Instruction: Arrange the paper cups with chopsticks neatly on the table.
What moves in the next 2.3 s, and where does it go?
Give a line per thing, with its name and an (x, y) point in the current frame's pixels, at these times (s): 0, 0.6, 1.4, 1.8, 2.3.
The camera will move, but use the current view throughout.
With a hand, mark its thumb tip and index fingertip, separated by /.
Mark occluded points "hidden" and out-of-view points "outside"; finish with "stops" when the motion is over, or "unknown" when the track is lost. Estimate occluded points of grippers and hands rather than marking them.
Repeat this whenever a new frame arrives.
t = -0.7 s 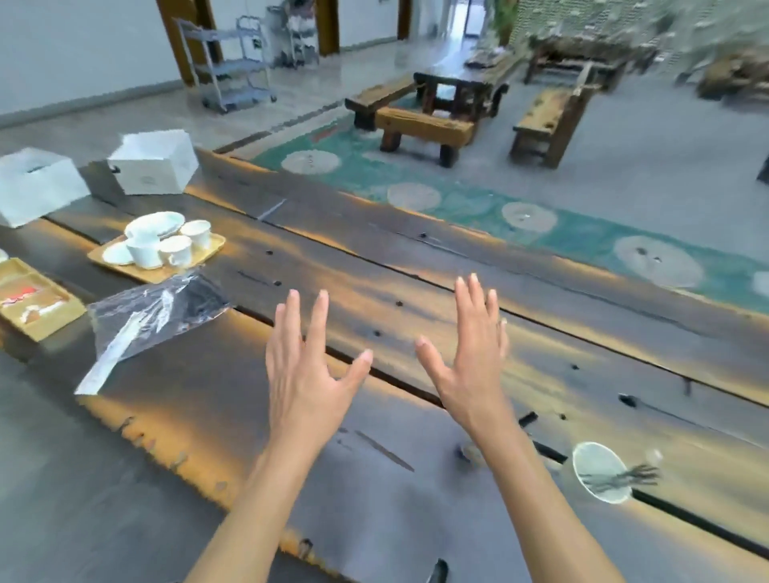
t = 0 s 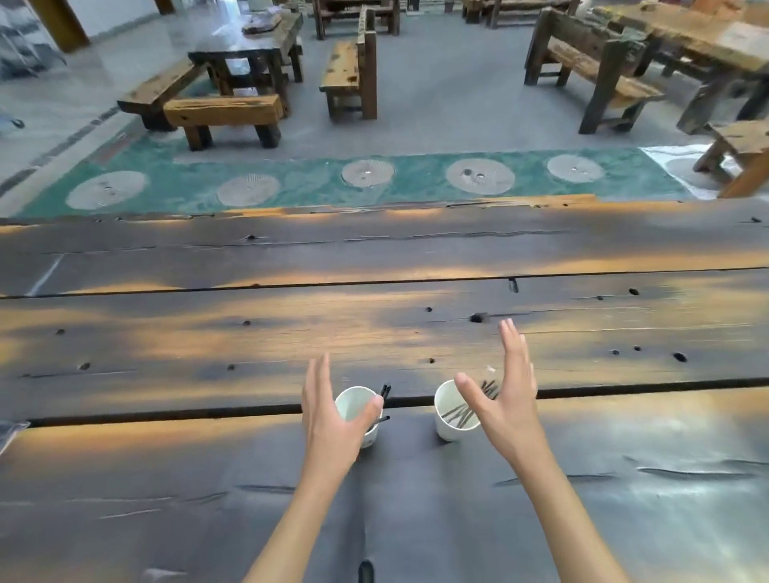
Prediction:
paper cup with black chopsticks: (358, 411) (356, 423) (348, 376) (342, 272) (348, 258)
paper cup with plastic-wrapped chopsticks: (458, 409) (459, 409) (451, 349) (436, 248) (418, 239)
left hand: (382, 399)/(329, 351) (388, 432)/(338, 403) (378, 370)/(344, 351) (364, 267)/(337, 253) (364, 252)/(345, 240)
right hand: (458, 376)/(500, 321) (441, 437)/(483, 393) (428, 364)/(448, 344) (419, 258)/(438, 245) (405, 247)/(421, 234)

